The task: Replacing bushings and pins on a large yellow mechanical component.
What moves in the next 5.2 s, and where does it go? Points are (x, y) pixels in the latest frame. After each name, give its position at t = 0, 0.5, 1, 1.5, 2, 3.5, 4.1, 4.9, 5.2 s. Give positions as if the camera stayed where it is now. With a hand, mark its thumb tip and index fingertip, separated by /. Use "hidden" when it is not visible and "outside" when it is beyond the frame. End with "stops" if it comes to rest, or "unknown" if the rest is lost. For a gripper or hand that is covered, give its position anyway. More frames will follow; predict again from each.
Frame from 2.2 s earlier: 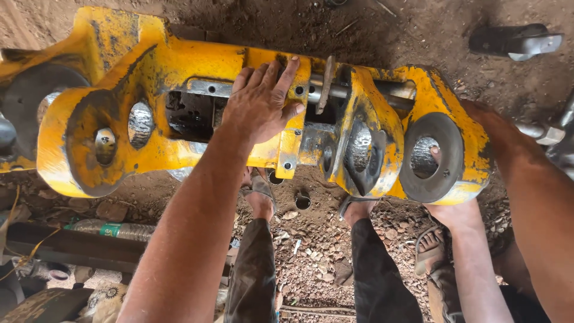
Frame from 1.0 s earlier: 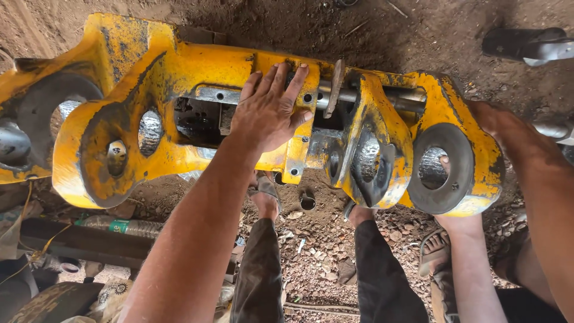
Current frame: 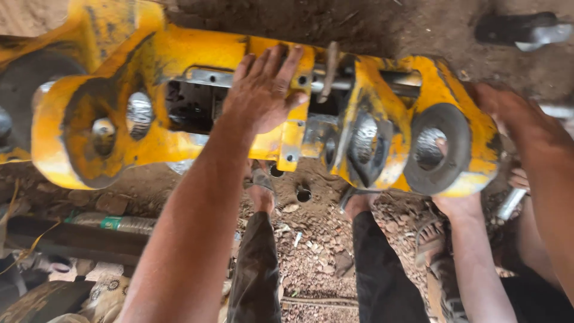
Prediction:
steel pin with flat flange plate: (327, 78) (324, 70) (321, 69) (324, 73) (326, 66) (321, 69) (319, 71) stops
right hand: (442, 159)/(445, 142) (431, 158)/(439, 139) (459, 151)/(445, 138) (416, 159)/(433, 138) (455, 157)/(443, 134) (453, 158)/(442, 137) (454, 161)/(442, 140) (462, 148)/(444, 136) (455, 148)/(442, 135)

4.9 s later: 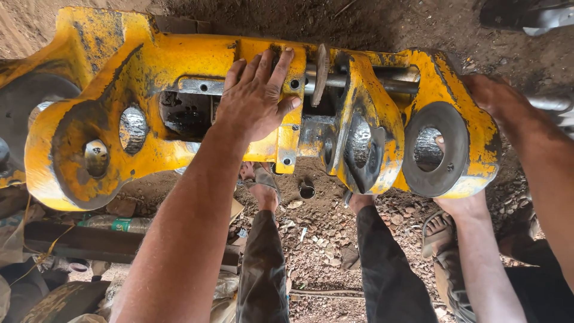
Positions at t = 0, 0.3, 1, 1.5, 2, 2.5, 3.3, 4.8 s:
long steel driving bar: (403, 87) (406, 85) (403, 87) (403, 87) (405, 83) (405, 89) (406, 88) (409, 98)
left hand: (300, 98)/(288, 48) (302, 98)/(290, 48) (299, 99)/(287, 50) (295, 114)/(254, 36) (293, 117)/(256, 36) (294, 121)/(257, 41) (296, 117)/(259, 39) (297, 122)/(261, 45)
right hand: (473, 152)/(453, 139) (466, 152)/(451, 137) (451, 148)/(444, 136) (457, 153)/(452, 136) (469, 151)/(453, 139) (465, 105)/(459, 82) (458, 130)/(445, 123) (524, 208)/(523, 204)

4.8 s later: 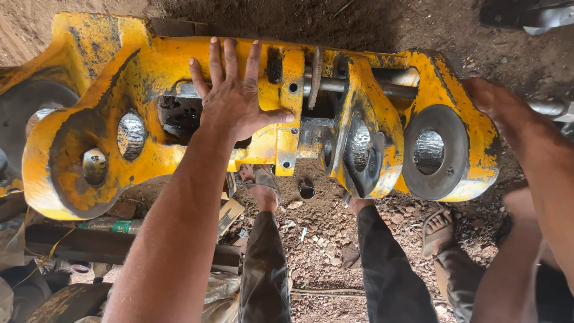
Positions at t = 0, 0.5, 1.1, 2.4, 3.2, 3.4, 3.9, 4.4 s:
left hand: (293, 121)/(255, 42) (297, 124)/(262, 46) (294, 120)/(257, 40) (293, 119)/(252, 54) (292, 119)/(252, 53) (293, 118)/(253, 52) (294, 116)/(254, 50) (294, 116)/(254, 48)

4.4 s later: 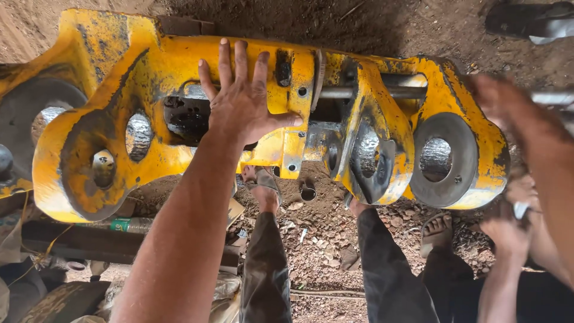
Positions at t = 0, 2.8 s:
right hand: (485, 78)/(474, 81) (547, 100)/(525, 98)

